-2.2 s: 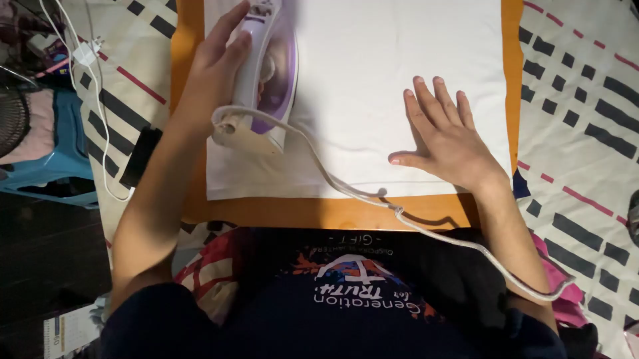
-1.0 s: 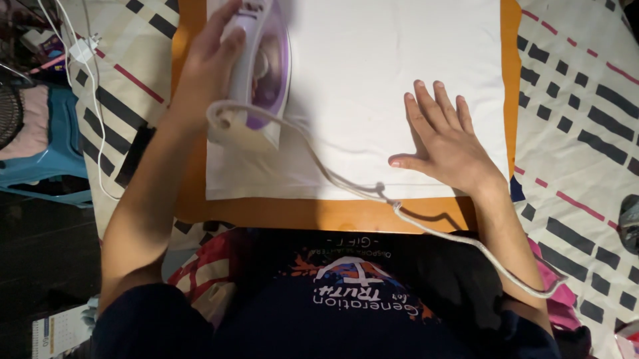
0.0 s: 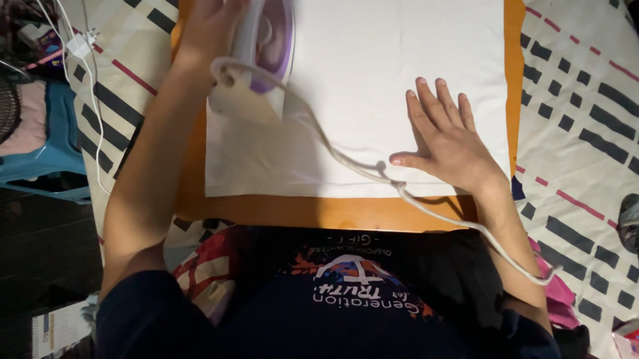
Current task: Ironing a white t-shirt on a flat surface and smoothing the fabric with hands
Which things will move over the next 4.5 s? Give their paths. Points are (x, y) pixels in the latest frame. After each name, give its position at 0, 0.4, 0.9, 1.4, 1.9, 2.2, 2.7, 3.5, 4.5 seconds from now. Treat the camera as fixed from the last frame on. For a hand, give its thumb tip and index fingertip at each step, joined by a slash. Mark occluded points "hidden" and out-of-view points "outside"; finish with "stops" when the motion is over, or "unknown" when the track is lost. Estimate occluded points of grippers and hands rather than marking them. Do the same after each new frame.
purple and white iron: (258, 42) (265, 111) (262, 65) (261, 64) (266, 122) (272, 108) (278, 70) (282, 111) (292, 36)
left hand: outside (254, 83)/(262, 46) (249, 30)/(258, 5) (242, 27)/(245, 0) (253, 99)/(260, 62) (262, 79)/(267, 45) (269, 35)/(273, 5) (276, 83)/(282, 47) outside

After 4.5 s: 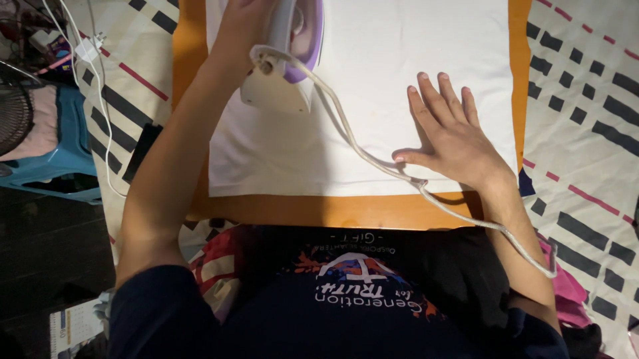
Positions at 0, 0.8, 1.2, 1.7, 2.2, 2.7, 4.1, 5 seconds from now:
purple and white iron: (290, 35) (288, 77) (289, 96) (301, 129) (304, 71) (297, 50) (312, 149) (313, 124)
left hand: outside (280, 42)/(288, 10) (283, 66)/(290, 29) (300, 105)/(319, 71) (302, 36)/(310, 8) (289, 5)/(309, 5) (327, 132)/(355, 100) (321, 97)/(342, 72)

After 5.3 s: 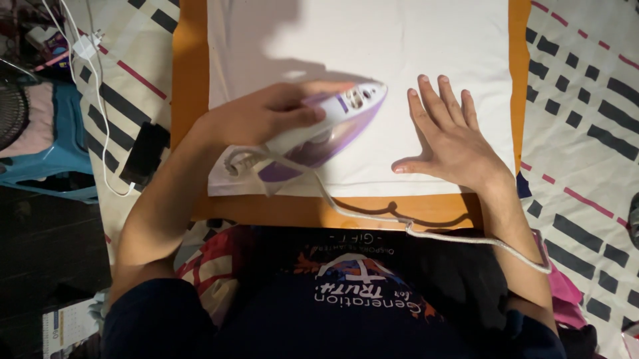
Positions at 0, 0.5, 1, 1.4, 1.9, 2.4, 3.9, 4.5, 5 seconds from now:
purple and white iron: (313, 132) (314, 159) (312, 131) (308, 126) (306, 156) (309, 148) (281, 156) (249, 166) (279, 149)
left hand: (324, 112)/(339, 102) (329, 145)/(361, 120) (325, 109)/(338, 107) (319, 103)/(324, 105) (317, 144)/(348, 119) (320, 129)/(345, 101) (289, 144)/(327, 119) (237, 188)/(233, 157) (288, 127)/(317, 101)

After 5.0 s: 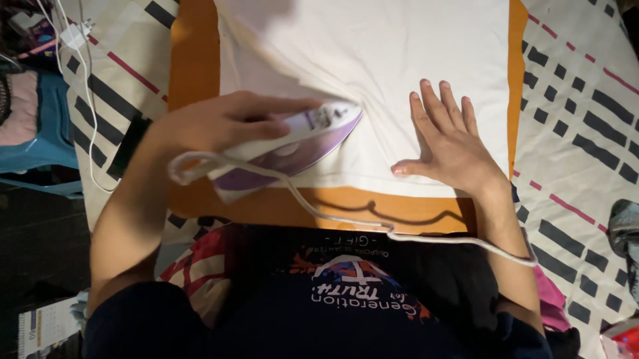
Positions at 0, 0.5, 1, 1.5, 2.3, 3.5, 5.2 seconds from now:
purple and white iron: (280, 148) (247, 159) (240, 26) (222, 56) (231, 60) (347, 110) (383, 64)
left hand: (290, 126)/(319, 101) (243, 138)/(265, 106) outside (195, 11)/outside (218, 21)/outside (369, 96)/(403, 88) (418, 36)/(446, 28)
right hand: (393, 173)/(411, 92) (395, 172)/(413, 91) (399, 168)/(410, 92) (394, 174)/(410, 92) (395, 177)/(413, 94) (478, 111)/(487, 79) (480, 113)/(489, 80)

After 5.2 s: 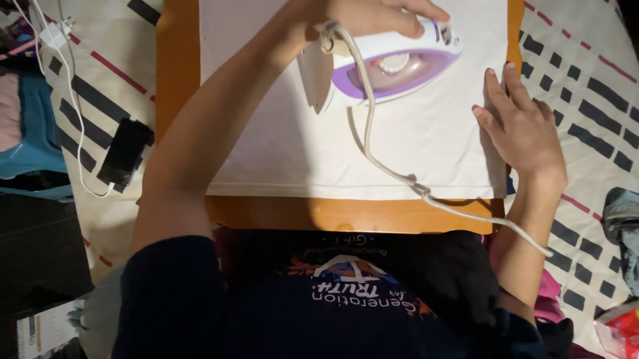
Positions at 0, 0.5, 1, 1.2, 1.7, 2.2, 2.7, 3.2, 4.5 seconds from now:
purple and white iron: (381, 60) (378, 139) (370, 159) (350, 158) (262, 164) (265, 159) (317, 132) (265, 148) (409, 96)
left hand: (418, 30)/(447, 20) (407, 134)/(443, 127) (403, 154)/(434, 148) (377, 148)/(411, 141) (271, 154)/(313, 138) (274, 139)/(313, 115) (336, 107)/(373, 91) (271, 127)/(305, 105) (446, 70)/(467, 45)
right hand: (481, 108)/(489, 73) (480, 108)/(490, 74) (477, 108)/(489, 73) (478, 107)/(489, 73) (479, 105)/(489, 71) (482, 104)/(492, 71) (482, 105)/(491, 72) (480, 106)/(491, 69) (482, 107)/(510, 63)

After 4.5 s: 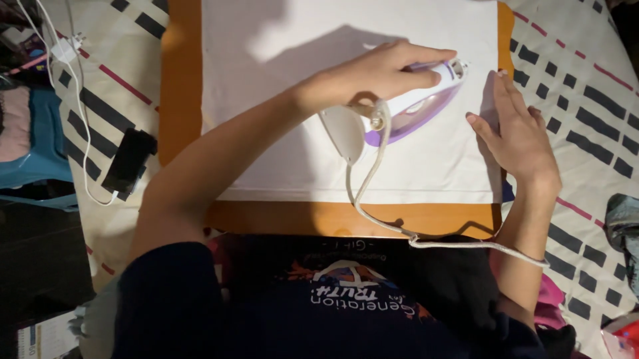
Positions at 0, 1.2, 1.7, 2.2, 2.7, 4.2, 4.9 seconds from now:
purple and white iron: (399, 105) (393, 140) (412, 132) (474, 127) (465, 118) (532, 136) (521, 152)
left hand: (434, 79)/(454, 56) (324, 183)/(312, 131) (316, 187)/(315, 140) (316, 186)/(316, 140) (349, 200)/(350, 157) stops
right hand: (471, 115)/(497, 72) (398, 141)/(388, 92) (406, 126)/(388, 75) (476, 116)/(465, 67) (462, 107)/(453, 53) (544, 126)/(548, 74) (515, 155)/(530, 144)

